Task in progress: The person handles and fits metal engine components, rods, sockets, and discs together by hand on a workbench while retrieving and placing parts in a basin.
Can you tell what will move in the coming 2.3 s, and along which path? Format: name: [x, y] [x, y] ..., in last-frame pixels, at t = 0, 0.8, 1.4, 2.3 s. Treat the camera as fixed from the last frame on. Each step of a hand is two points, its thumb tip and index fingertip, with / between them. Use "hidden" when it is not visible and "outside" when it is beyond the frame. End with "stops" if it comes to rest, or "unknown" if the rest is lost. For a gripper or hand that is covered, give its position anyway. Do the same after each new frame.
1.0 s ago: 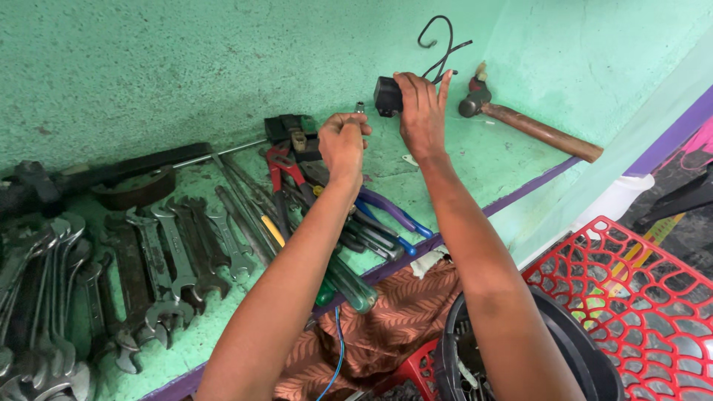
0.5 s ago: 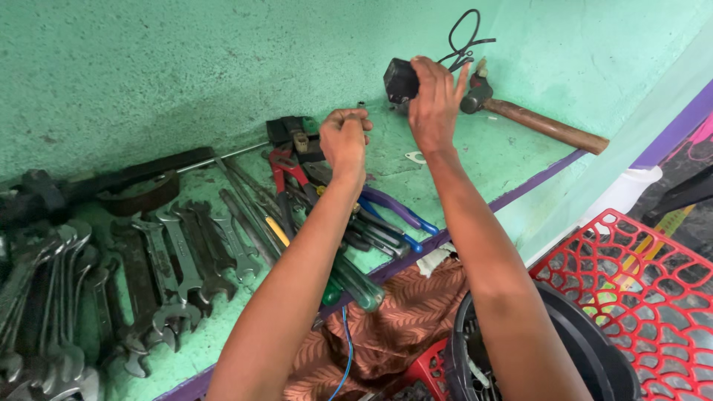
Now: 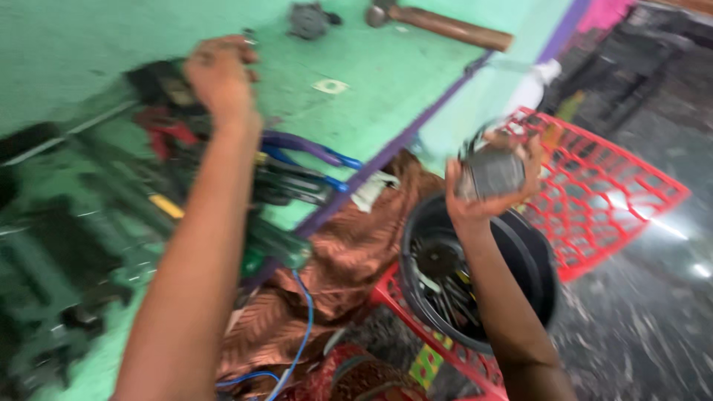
black engine component with wires: [494, 173] [456, 254] [442, 267] hidden
left hand: [225, 43]/[237, 41] [229, 48]/[239, 40] [227, 52]/[237, 45] [139, 20]/[170, 26]
right hand: [449, 165]/[521, 155] [443, 263]/[467, 242] [434, 271]/[441, 260] [406, 106]/[405, 104]

